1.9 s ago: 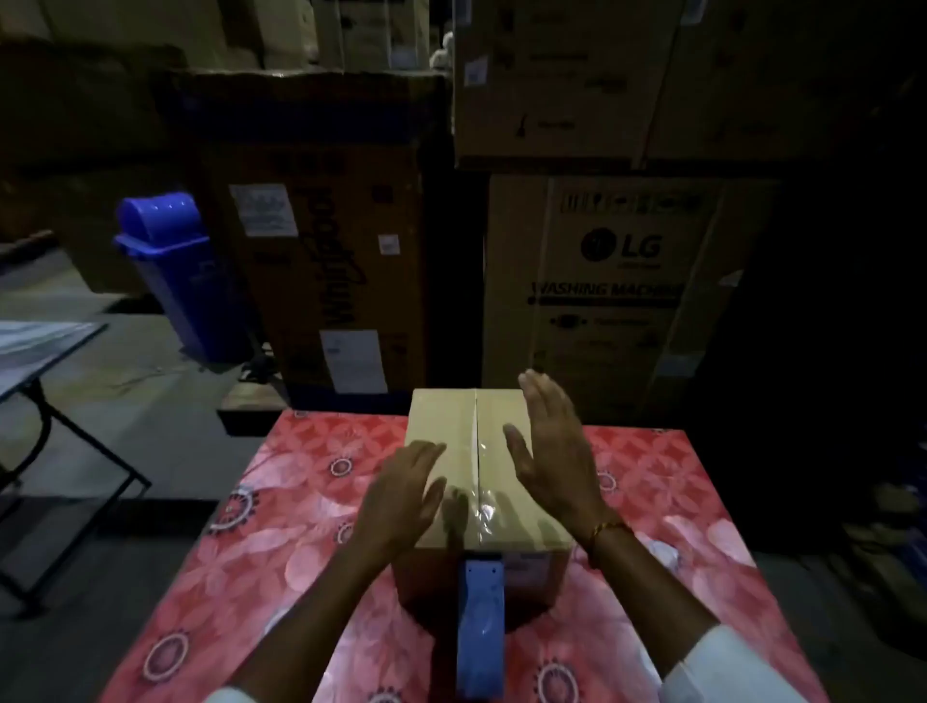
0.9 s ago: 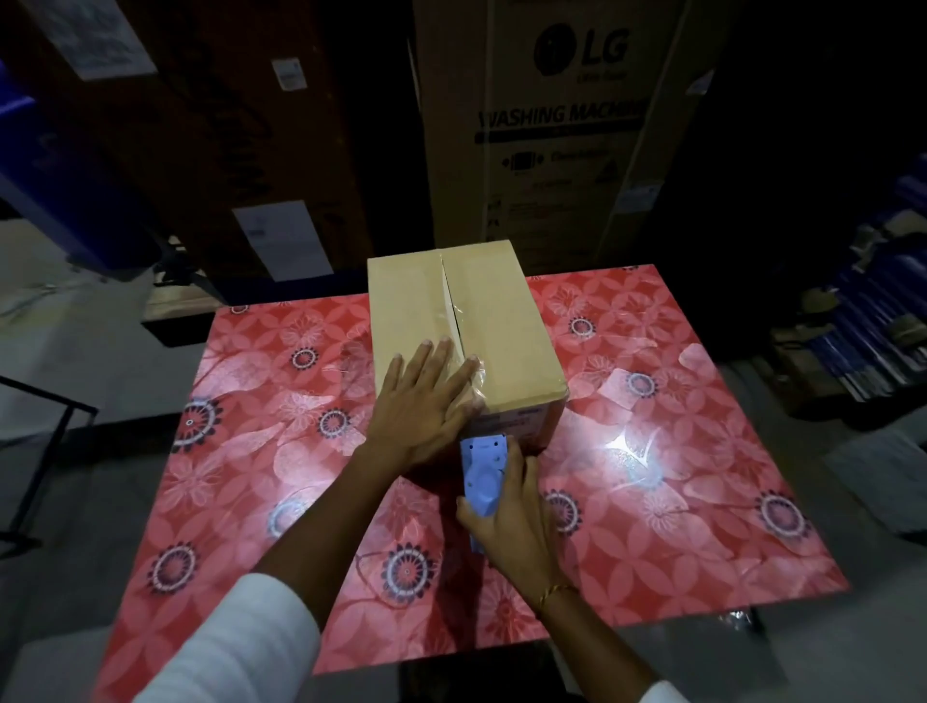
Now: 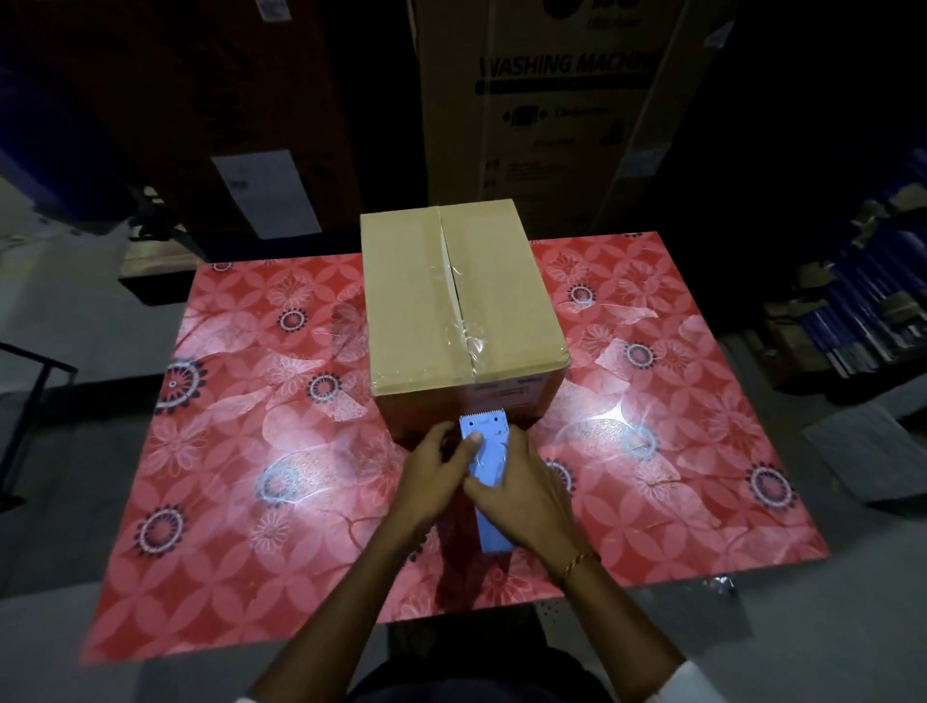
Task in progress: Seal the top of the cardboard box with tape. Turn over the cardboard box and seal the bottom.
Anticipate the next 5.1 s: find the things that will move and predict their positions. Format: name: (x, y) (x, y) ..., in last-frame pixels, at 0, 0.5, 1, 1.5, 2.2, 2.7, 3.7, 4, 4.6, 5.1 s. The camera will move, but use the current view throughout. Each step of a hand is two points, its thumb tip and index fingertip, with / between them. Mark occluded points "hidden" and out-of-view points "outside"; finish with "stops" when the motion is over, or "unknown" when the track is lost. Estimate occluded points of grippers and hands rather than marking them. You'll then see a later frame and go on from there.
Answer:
small brown cardboard box: (459, 312) (459, 312) (459, 312) (459, 312) (459, 312) (459, 312) (467, 308) (465, 298) (465, 277) (461, 282)
blue tape dispenser with tape roll: (490, 481) (494, 483) (510, 512) (602, 489) (649, 442) (647, 440) (639, 447) stops
left hand: (478, 433)/(473, 432) (490, 416)/(488, 419) (500, 433)/(490, 439) (565, 442)/(559, 437) (653, 414)/(635, 399) (602, 422)/(585, 404) (410, 293)/(372, 269) (393, 217)/(362, 227) (461, 196)/(412, 198) (469, 258)/(408, 189)
right hand: (461, 471)/(492, 439) (460, 460)/(492, 433) (486, 469)/(487, 464) (602, 455)/(594, 451) (654, 414)/(635, 413) (639, 395)/(632, 380) (517, 275)/(524, 273) (503, 206)/(515, 214) (477, 228)/(503, 194) (461, 193)/(506, 193)

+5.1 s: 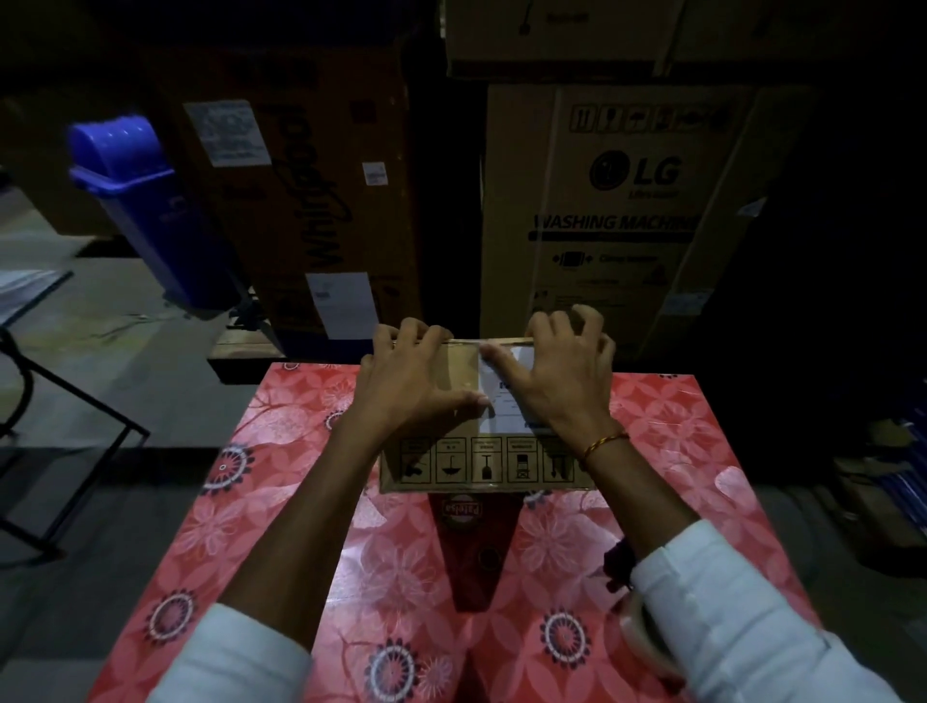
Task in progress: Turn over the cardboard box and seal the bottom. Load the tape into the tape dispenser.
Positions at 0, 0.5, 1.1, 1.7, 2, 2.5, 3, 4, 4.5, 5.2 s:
small brown cardboard box: (485, 413) (488, 415) (489, 422) (490, 431) (483, 438) (382, 442) (336, 456) stops
blue tape dispenser with tape roll: (637, 616) (637, 616) (637, 616) (637, 616) (637, 616) (637, 616) (637, 616) (671, 611) (658, 610) (621, 647)
left hand: (489, 399)/(446, 334) (483, 361)/(448, 342) (488, 381)/(448, 345) (473, 376)/(454, 352) (435, 378)/(402, 338) (307, 436)/(289, 440) (257, 499)/(236, 494) (611, 587)/(609, 565) (608, 571)/(599, 557) (596, 598)/(602, 588)
right hand: (487, 346)/(530, 345) (487, 342)/(516, 347) (499, 377)/(511, 343) (526, 370)/(525, 352) (548, 374)/(577, 359) (419, 468)/(445, 419) (361, 530)/(407, 459) (679, 590)/(670, 543) (646, 591)/(651, 581) (628, 603)/(612, 568)

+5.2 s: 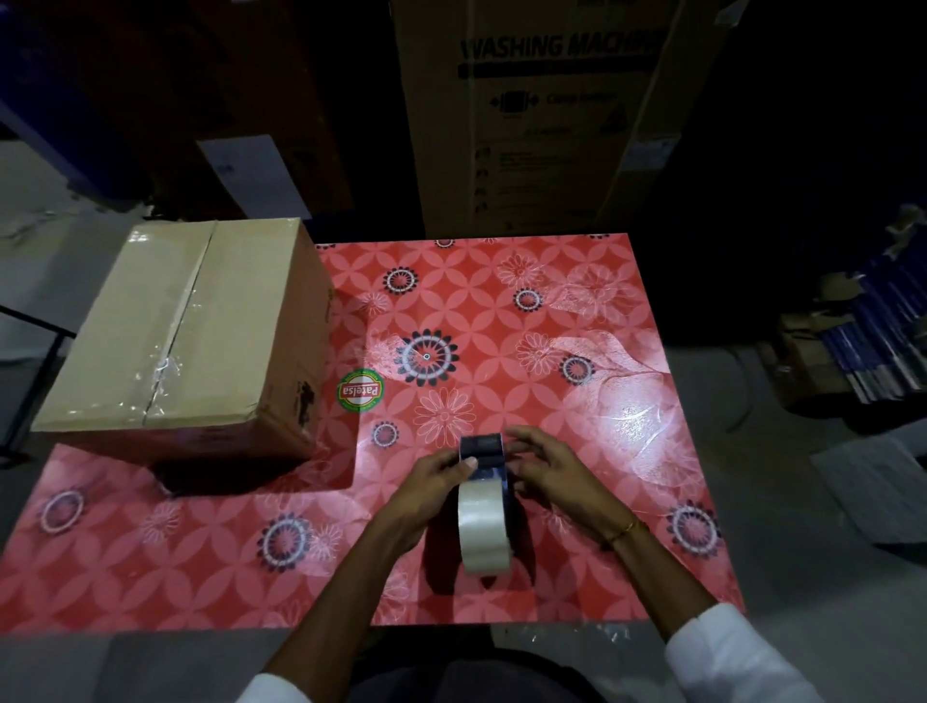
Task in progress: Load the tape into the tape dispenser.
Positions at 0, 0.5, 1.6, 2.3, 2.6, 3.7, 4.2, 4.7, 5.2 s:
blue tape dispenser with tape roll: (484, 507) (481, 527) (484, 543) (494, 543) (494, 546) stops
left hand: (476, 464)/(487, 454) (488, 480)/(488, 465) (487, 462)/(488, 469) (479, 467)/(481, 474) (484, 471)/(485, 473) (476, 469)/(477, 472) (475, 475)/(478, 474) (471, 479)/(474, 478) (474, 474)/(483, 480)
right hand: (508, 467)/(497, 436) (491, 456)/(494, 462) (499, 444)/(503, 448) (507, 464)/(507, 472) (504, 463)/(505, 471) (511, 464)/(512, 467) stops

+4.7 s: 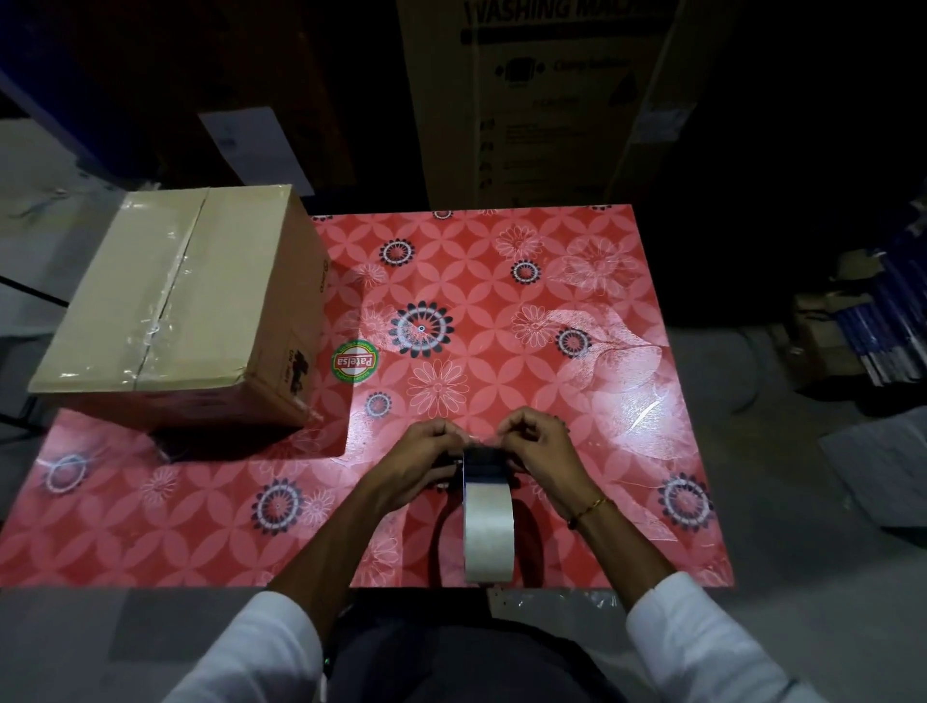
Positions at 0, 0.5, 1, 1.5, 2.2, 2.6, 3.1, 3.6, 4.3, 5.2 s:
left hand: (462, 448)/(465, 447) (465, 443)/(474, 449) (472, 419)/(475, 444) (473, 436)/(458, 443) (470, 438)/(466, 444) (469, 441)/(462, 444) (469, 436)/(467, 441) (472, 434)/(469, 440) (471, 436)/(471, 442) (485, 455)/(476, 451)
right hand: (508, 443)/(501, 438) (504, 441)/(497, 441) (505, 441)/(499, 441) (501, 441)/(493, 439) (501, 442)/(498, 444) (511, 432)/(507, 426) (471, 421)/(485, 446) (480, 436)/(491, 446) (471, 442)/(486, 451) (491, 442)/(494, 450)

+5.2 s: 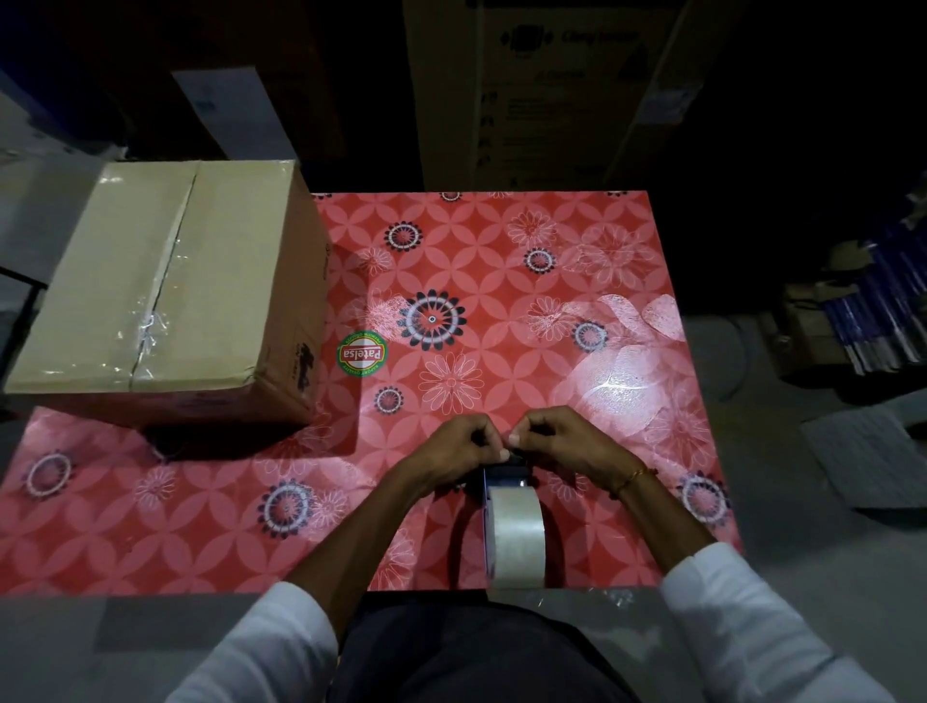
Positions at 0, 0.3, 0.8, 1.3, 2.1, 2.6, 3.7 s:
blue tape dispenser with tape roll: (513, 520) (514, 520) (513, 520) (515, 511) (539, 468) (537, 452) (561, 447)
left hand: (505, 454)/(497, 451) (506, 456)/(496, 451) (507, 456)/(501, 450) (515, 431)/(508, 445) (535, 379)/(530, 395) (471, 349)/(477, 388) (513, 373)/(506, 393)
right hand: (511, 441)/(514, 449) (511, 449)/(513, 451) (513, 448)/(513, 451) (517, 430)/(508, 437) (559, 404)/(514, 417) (537, 389)/(515, 400) (532, 410)/(541, 411)

